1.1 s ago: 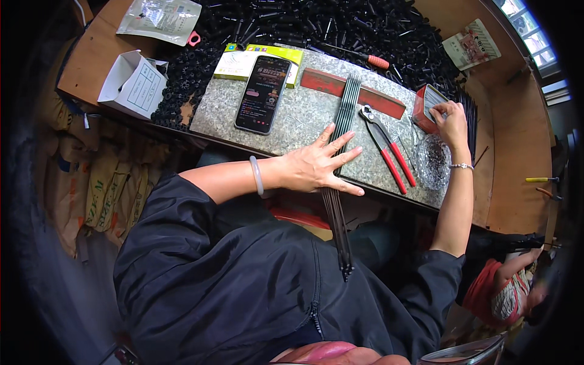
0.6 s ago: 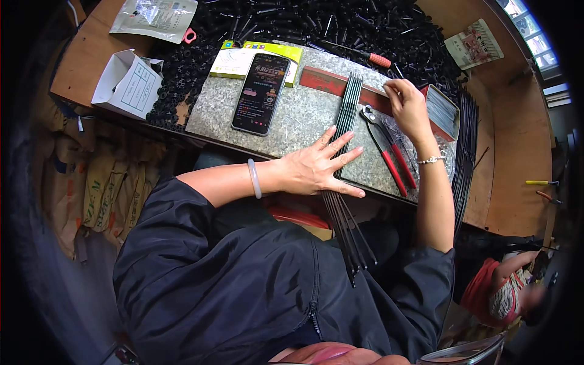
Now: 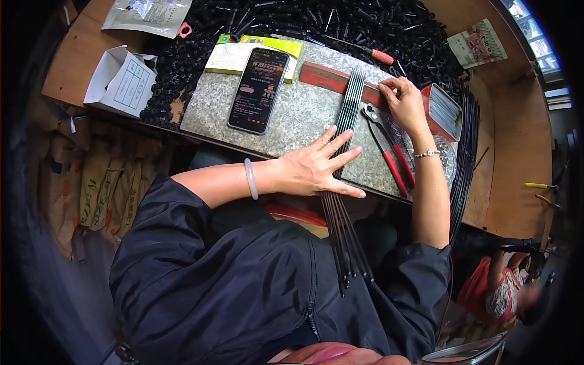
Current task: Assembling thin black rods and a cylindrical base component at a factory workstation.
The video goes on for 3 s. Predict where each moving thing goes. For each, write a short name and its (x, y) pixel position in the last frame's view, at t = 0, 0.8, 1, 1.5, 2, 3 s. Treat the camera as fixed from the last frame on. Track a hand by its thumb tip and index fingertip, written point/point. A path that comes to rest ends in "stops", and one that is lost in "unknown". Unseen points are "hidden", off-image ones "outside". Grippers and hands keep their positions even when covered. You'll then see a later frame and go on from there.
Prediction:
right hand: (384, 86)/(385, 84) (376, 83)/(377, 81) (376, 83)/(376, 81) (374, 83)/(376, 80) (372, 81)/(374, 79) (369, 77)/(372, 76)

